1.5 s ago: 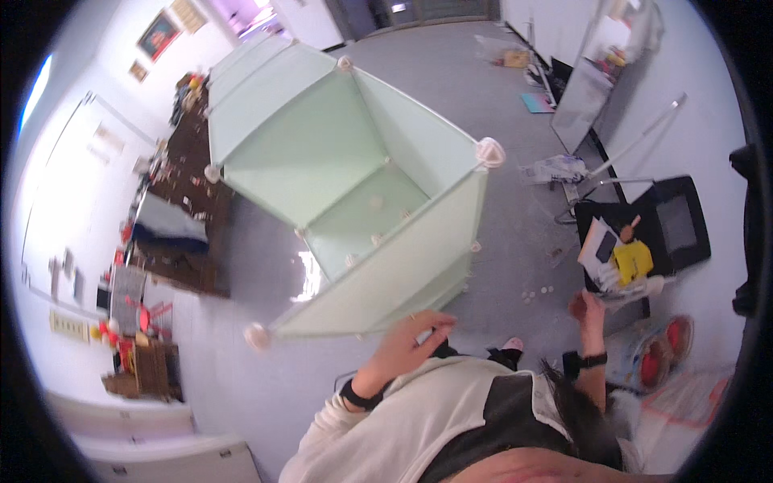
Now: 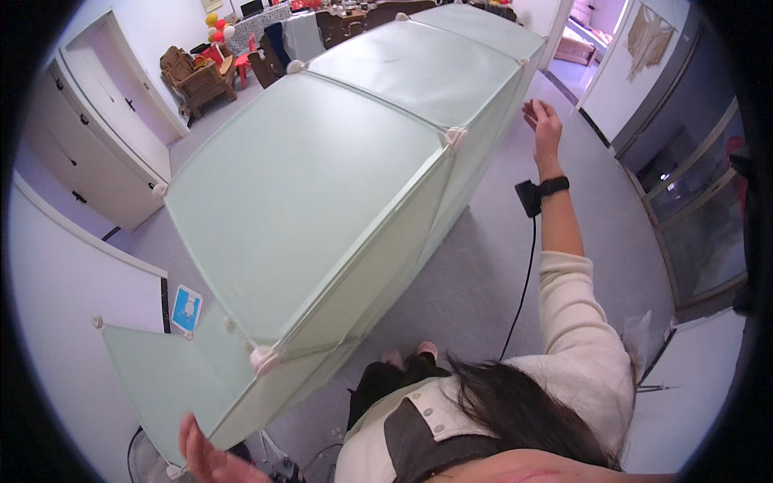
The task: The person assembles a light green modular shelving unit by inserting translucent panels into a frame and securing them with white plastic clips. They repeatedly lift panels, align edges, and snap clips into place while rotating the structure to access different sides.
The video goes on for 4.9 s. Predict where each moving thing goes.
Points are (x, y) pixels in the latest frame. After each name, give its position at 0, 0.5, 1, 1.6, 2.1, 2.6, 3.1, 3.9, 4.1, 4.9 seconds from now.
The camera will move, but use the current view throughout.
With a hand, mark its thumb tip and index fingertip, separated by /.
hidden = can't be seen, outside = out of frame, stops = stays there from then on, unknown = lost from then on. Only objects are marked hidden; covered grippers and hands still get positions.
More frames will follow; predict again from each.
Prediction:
light green modular shelving unit: (356, 205) (356, 205) (412, 207) (463, 215) (483, 216) (438, 199) (395, 205) stops
left hand: (195, 470)/(184, 431) (243, 362)/(182, 328) (266, 361)/(271, 388) (356, 377)/(353, 391) (393, 396)/(384, 406) (390, 368)/(378, 384) (438, 431)/(415, 411) (398, 465)/(389, 462) (356, 479)/(348, 475) (220, 408)/(221, 402)
right hand: (536, 102)/(529, 101) (574, 63)/(572, 62) (543, 60)/(543, 58) (539, 71)/(538, 70) (537, 74)/(535, 75) (545, 82)/(542, 83) (591, 134)/(585, 132) (397, 402)/(394, 395) (369, 424)/(367, 418) (282, 409)/(286, 403)

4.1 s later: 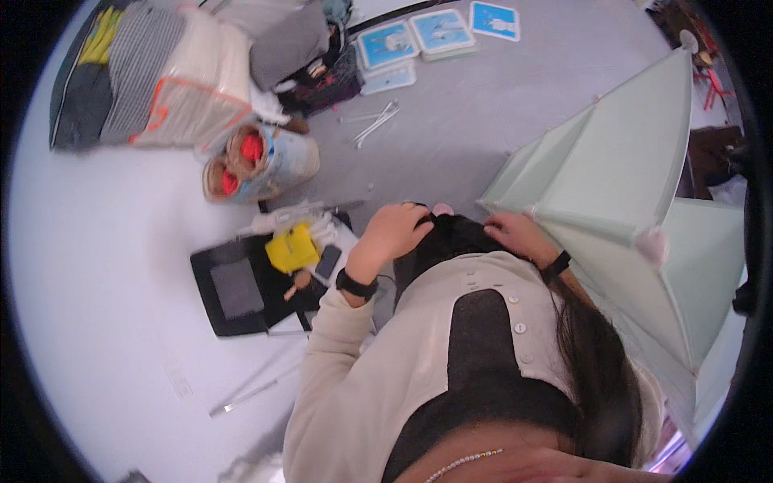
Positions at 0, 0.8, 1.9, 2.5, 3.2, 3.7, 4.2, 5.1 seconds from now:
stack of blue giraffe picture panels: (442, 31) (442, 31) (442, 31) (444, 25) (445, 7) (465, 18) outside outside
left hand: (429, 225)/(427, 213) (444, 50)/(446, 51) (424, 54)/(426, 58) (435, 66)/(436, 69) (427, 56)/(432, 62) (464, 61)/(466, 64) (427, 78)/(431, 82) (433, 65)/(433, 68)
right hand: (490, 229)/(490, 224) (488, 128)/(492, 131) (492, 44)/(493, 49) (478, 56)/(481, 60) (473, 55)/(476, 58) (507, 52)/(507, 53) (500, 63)/(502, 67) (481, 40)/(481, 48)

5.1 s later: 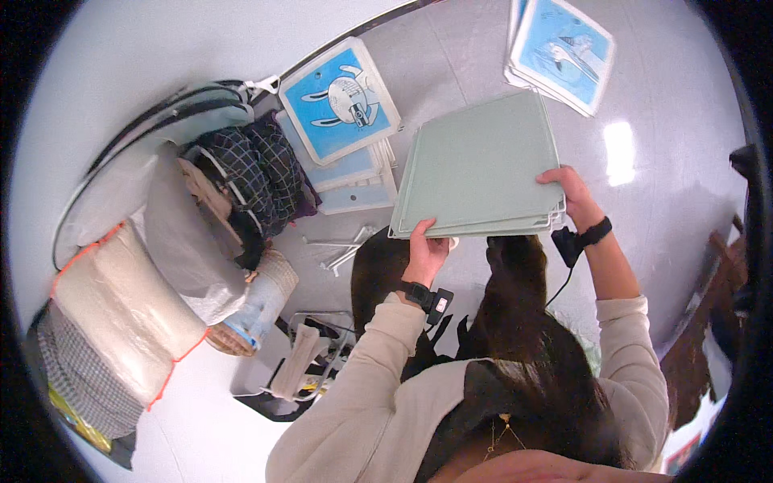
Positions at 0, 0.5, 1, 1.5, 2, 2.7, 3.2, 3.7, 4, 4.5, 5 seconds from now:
stack of light green panels: (479, 167) (647, 280) hidden hidden (685, 401) (620, 432) (614, 425) (615, 457) stops
single light green panel: hidden hidden hidden hidden hidden hidden (606, 421) (642, 438) hidden hidden hidden
left hand: (433, 218)/(433, 215) (576, 284)/(576, 261) unknown
right hand: (545, 178)/(537, 172) (622, 384)/(622, 364) unknown

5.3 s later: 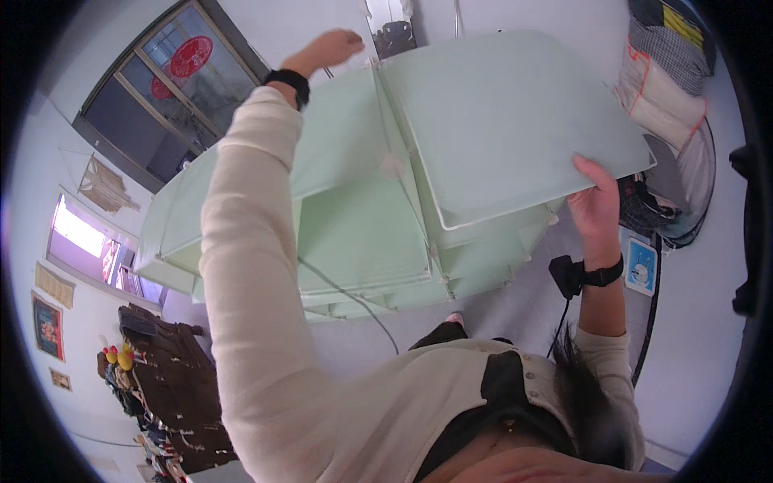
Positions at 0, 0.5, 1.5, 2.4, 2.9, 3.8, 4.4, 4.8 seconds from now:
single light green panel: (507, 127) (478, 102) (471, 101) (469, 98) (475, 106) (468, 117) (469, 124) (473, 123)
left hand: (365, 47)/(358, 41) (372, 60)/(369, 58) (376, 64)/(370, 58) (368, 66)/(367, 61) (380, 68)/(363, 61) (353, 69)/(347, 75) stops
right hand: (582, 159)/(578, 135) (528, 116)/(527, 99) (517, 108)/(517, 93) (511, 108)/(500, 101) (512, 121)/(496, 116) (516, 40)/(511, 49) (519, 50)/(516, 60) (514, 47)/(515, 60)

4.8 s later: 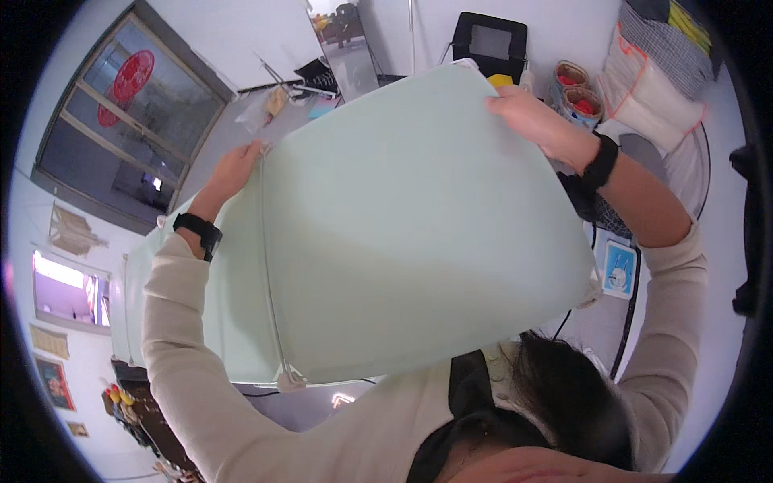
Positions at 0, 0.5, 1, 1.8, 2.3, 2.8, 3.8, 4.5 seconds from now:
single light green panel: (417, 229) (415, 229) (428, 235) (437, 235) (444, 234) (443, 236) (470, 192) (452, 167)
left hand: (258, 144)/(258, 150) (373, 137)/(341, 118) (465, 101)/(430, 71) (463, 109)/(437, 78) (466, 111)/(439, 82) (465, 117)/(438, 86) (594, 315)/(530, 298) (567, 363)/(522, 322)
right hand: (486, 101)/(487, 116) (493, 70)/(480, 70) (445, 67)/(426, 77) (450, 66)/(431, 77) (448, 71)/(428, 79) (447, 70)/(428, 79) (432, 20)/(396, 49) (446, 30)/(403, 88)

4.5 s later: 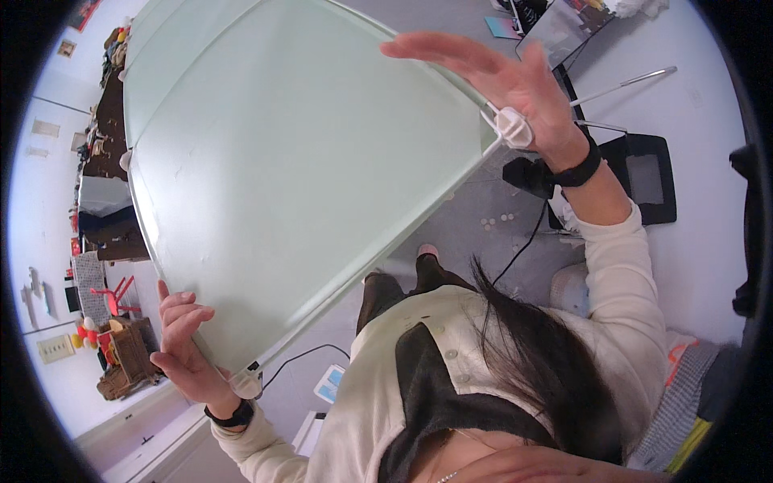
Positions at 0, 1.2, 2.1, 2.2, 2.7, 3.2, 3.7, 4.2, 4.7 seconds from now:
single light green panel: (296, 169) (257, 239) (161, 210) stops
left hand: (153, 355)/(200, 311) (142, 371)/(173, 313) (158, 141)/(146, 130) (157, 141)/(150, 131) (157, 144)/(152, 134) (159, 147)/(148, 129) (98, 124)/(133, 78) (101, 121)/(146, 81) (188, 261)/(180, 262)
right hand: (546, 45)/(400, 41) (556, 47)/(446, 22) (235, 349)/(193, 312) (234, 343)/(195, 305) (257, 350)/(213, 293) (268, 353)/(226, 301) (249, 345)/(207, 307) (235, 332)/(205, 308) (288, 396)/(283, 391)

